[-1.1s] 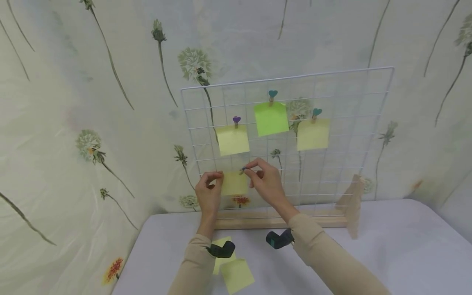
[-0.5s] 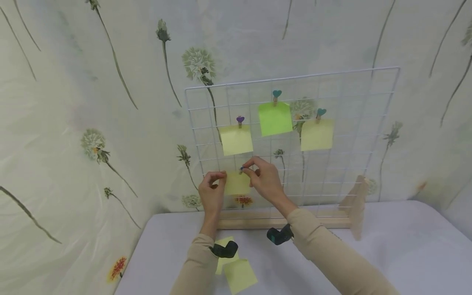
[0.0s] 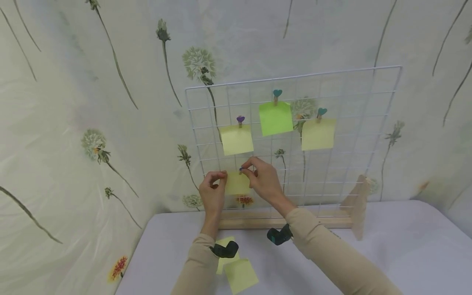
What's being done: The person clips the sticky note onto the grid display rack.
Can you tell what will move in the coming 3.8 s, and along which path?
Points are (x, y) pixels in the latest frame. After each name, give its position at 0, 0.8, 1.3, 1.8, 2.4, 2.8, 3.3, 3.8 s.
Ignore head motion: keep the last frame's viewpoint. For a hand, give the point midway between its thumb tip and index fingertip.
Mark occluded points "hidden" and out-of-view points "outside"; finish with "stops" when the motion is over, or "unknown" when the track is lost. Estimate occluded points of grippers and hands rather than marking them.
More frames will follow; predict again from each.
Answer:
left hand: (235, 174) (235, 173) (236, 174) (236, 176) (234, 185) (240, 203) (240, 225) (236, 228)
right hand: (251, 169) (250, 168) (249, 168) (253, 169) (272, 183) (290, 201) (316, 227) (324, 233)

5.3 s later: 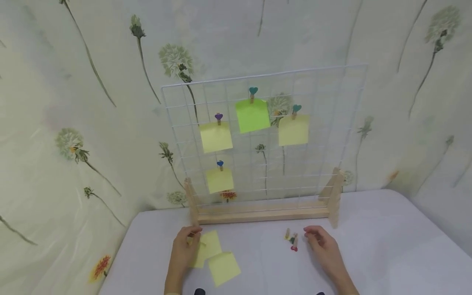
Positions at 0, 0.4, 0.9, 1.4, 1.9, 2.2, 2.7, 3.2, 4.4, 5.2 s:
pale yellow sticky note: (196, 256) (196, 256) (194, 254) (194, 246) (191, 242) (190, 241) (192, 239) (202, 237) (227, 234) (236, 230)
left hand: (211, 229) (202, 235) (201, 238) (196, 233) (192, 229) (191, 228) (192, 227) (201, 225) (225, 219) (234, 214)
right hand: (313, 229) (310, 229) (308, 231) (306, 232) (300, 237) (297, 237) (296, 238) (299, 237) (307, 230) (306, 231)

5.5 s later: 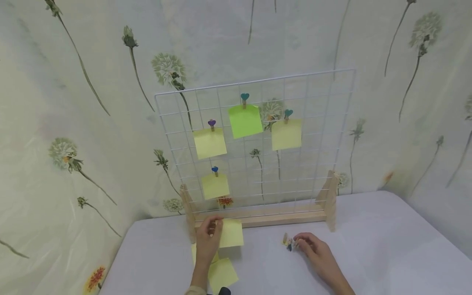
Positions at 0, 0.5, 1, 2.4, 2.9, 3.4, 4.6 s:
pale yellow sticky note: (231, 233) (240, 222) (243, 212) (249, 189) (253, 187) stops
red heart clothespin: (296, 243) (297, 241) (299, 241) (299, 239) (299, 237) (300, 236) (288, 224)
left hand: (232, 217) (241, 207) (244, 197) (248, 175) (251, 175) (253, 174) (253, 170)
right hand: (304, 235) (305, 233) (306, 232) (305, 232) (304, 232) (306, 229) (297, 220)

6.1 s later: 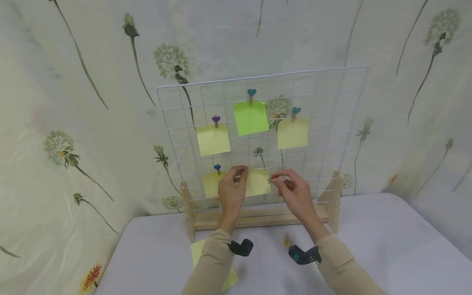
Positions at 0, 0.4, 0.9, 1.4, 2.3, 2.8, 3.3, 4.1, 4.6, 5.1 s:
red heart clothespin: (271, 179) (266, 175) (261, 172) (259, 170) (255, 169) stops
right hand: (280, 177) (275, 172) (271, 169) (267, 167) (264, 165) (263, 166) (263, 166) (262, 166) (262, 164) (268, 165)

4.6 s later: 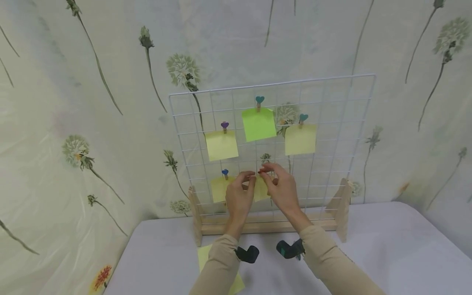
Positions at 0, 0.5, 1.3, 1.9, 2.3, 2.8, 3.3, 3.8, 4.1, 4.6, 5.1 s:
left hand: (263, 174) (262, 176) (259, 184) (261, 204) (257, 210) (253, 216) (250, 225) (249, 231) (244, 232) (219, 231) (213, 233)
right hand: (269, 169) (275, 170) (285, 187) (290, 203) (295, 213) (299, 219) (302, 226) (312, 236) (316, 238) stops

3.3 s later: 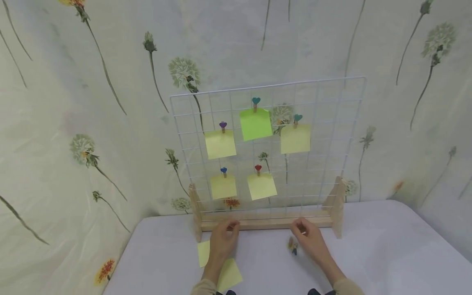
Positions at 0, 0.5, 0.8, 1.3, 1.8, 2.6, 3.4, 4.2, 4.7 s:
left hand: (248, 221) (246, 227) (242, 228) (218, 228) (212, 230) (212, 233) (206, 238) (210, 239) (209, 240)
right hand: (297, 223) (307, 232) (311, 234) (313, 236) (312, 236) stops

